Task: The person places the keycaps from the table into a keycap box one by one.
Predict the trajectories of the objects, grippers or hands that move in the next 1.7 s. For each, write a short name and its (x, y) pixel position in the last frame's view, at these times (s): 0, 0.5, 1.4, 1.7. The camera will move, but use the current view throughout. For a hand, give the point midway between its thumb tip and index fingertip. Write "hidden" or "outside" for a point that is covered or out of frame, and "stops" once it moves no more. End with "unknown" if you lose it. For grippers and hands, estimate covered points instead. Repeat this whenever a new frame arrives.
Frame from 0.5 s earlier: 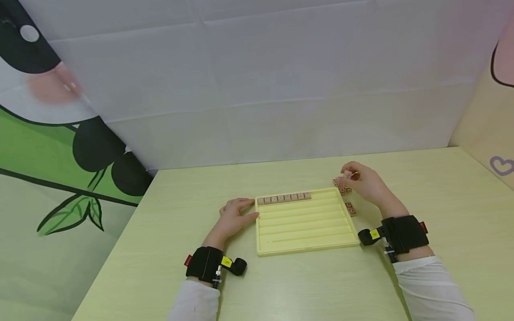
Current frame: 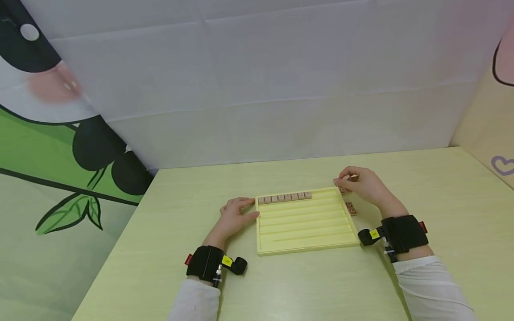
wide pinkish-brown keycap: (344, 178) (342, 178) (340, 192) (340, 196)
left hand: (250, 206) (250, 206) (245, 213) (244, 216)
right hand: (328, 182) (329, 179) (328, 190) (329, 194)

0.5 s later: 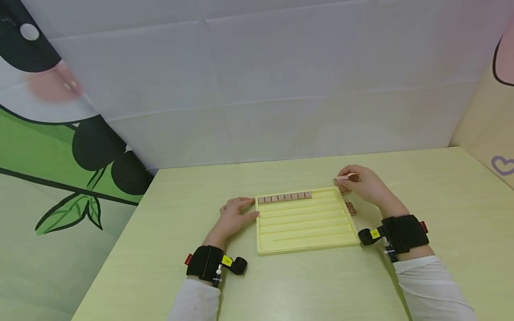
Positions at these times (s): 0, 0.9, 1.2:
wide pinkish-brown keycap: (342, 178) (340, 191) (340, 196)
left hand: (250, 206) (245, 213) (244, 216)
right hand: (329, 179) (328, 190) (329, 194)

